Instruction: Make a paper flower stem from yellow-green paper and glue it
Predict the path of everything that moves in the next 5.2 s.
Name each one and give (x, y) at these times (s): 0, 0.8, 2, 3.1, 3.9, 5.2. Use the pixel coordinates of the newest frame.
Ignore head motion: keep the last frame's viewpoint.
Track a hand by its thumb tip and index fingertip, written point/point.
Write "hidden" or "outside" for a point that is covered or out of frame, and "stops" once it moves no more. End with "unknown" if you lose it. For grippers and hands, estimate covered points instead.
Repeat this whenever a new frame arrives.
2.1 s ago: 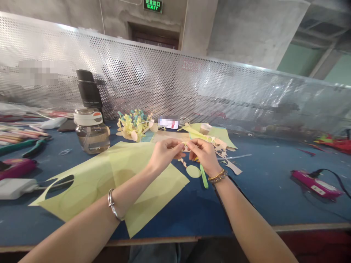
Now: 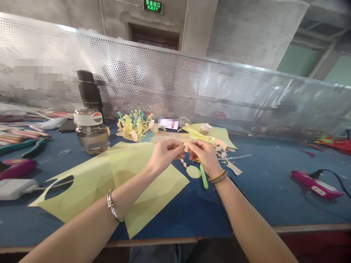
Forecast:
narrow yellow-green paper strip: (186, 147) (186, 147) (185, 147) (183, 150) (185, 151) (180, 133)

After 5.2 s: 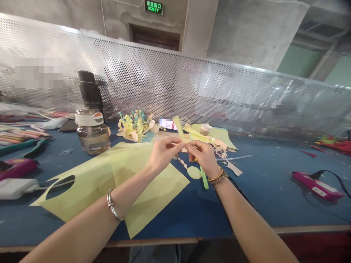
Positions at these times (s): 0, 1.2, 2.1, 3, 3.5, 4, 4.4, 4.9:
narrow yellow-green paper strip: (181, 134) (173, 129) (177, 132) (184, 145) (185, 151) (185, 151) (183, 148) (188, 156)
left hand: (185, 144)/(184, 143) (184, 141)/(182, 145) (176, 135)/(174, 144) (185, 145)/(184, 148) (184, 142)/(184, 146) stops

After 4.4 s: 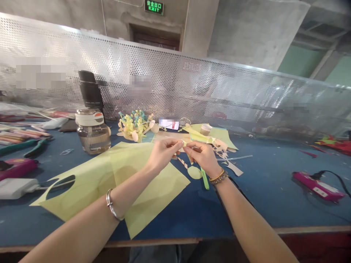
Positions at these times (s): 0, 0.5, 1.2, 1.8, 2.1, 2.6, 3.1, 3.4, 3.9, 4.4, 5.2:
narrow yellow-green paper strip: (184, 148) (189, 156) (190, 162) (191, 163) (192, 154) (181, 133) (173, 134) (170, 133) (171, 134) (170, 137) (172, 135)
right hand: (184, 148)/(184, 150) (188, 144)/(187, 153) (185, 147)/(182, 147) (184, 149)/(182, 148) (184, 149)/(183, 150) (185, 148)/(187, 153) (186, 147)/(184, 150) (184, 148)/(186, 142) (186, 147)/(187, 145) (186, 145)/(185, 148) (187, 145)/(186, 148)

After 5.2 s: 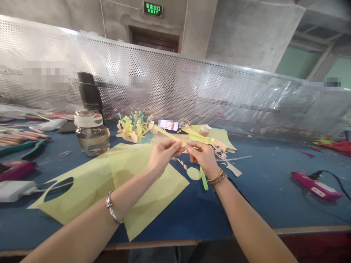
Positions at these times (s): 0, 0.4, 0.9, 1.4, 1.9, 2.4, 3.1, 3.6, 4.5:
narrow yellow-green paper strip: (171, 137) (174, 136) (175, 137) (184, 145) (183, 146) stops

